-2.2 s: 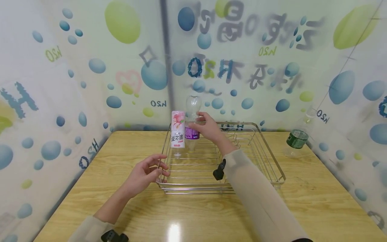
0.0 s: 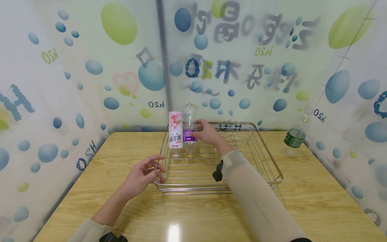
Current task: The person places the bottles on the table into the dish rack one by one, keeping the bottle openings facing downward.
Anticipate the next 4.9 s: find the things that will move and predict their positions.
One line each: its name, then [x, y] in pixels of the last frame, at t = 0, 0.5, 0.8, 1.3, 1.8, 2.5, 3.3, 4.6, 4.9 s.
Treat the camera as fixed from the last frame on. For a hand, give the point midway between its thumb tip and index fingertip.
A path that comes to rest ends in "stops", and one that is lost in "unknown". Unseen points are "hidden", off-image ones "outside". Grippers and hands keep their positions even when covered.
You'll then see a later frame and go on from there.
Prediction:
clear plastic bottle with green label: [296, 134] [296, 134] [296, 134] [296, 134] [296, 134] [296, 134] [296, 135] [284, 118] [268, 120]
left hand: [159, 164] [159, 164] [159, 164] [159, 164] [159, 164] [159, 164] [159, 164] [158, 161] [158, 155]
right hand: [190, 126] [195, 107] [205, 104] [244, 113] [278, 130] [310, 132] [296, 130] [281, 114] [265, 119]

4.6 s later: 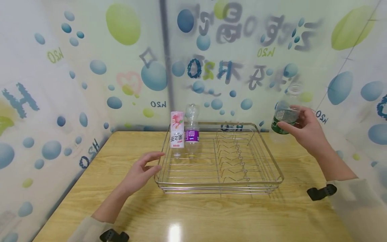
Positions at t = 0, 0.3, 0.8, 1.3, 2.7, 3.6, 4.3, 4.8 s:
clear plastic bottle with green label: [285, 118] [269, 121] [245, 135] [234, 150] [221, 149] [216, 143] [211, 138] [211, 138]
left hand: [159, 160] [160, 154] [183, 149] [203, 148] [198, 155] [205, 150] [205, 147] [203, 148]
right hand: [283, 115] [266, 120] [241, 136] [227, 152] [233, 141] [225, 122] [210, 134] [210, 134]

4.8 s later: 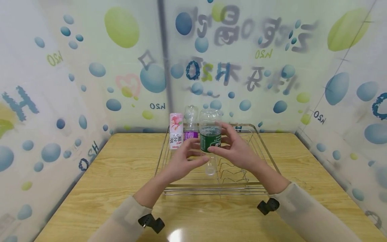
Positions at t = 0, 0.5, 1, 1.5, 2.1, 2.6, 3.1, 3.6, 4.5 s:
clear plastic bottle with green label: [210, 139] [215, 138] [216, 138] [216, 130] [208, 114] [204, 110] [202, 110] [207, 114] [205, 128]
left hand: [202, 149] [169, 150] [158, 158] [163, 161] stops
right hand: [209, 135] [214, 134] [215, 134] [215, 125] [207, 108] [203, 104] [201, 105] [206, 107] [204, 120]

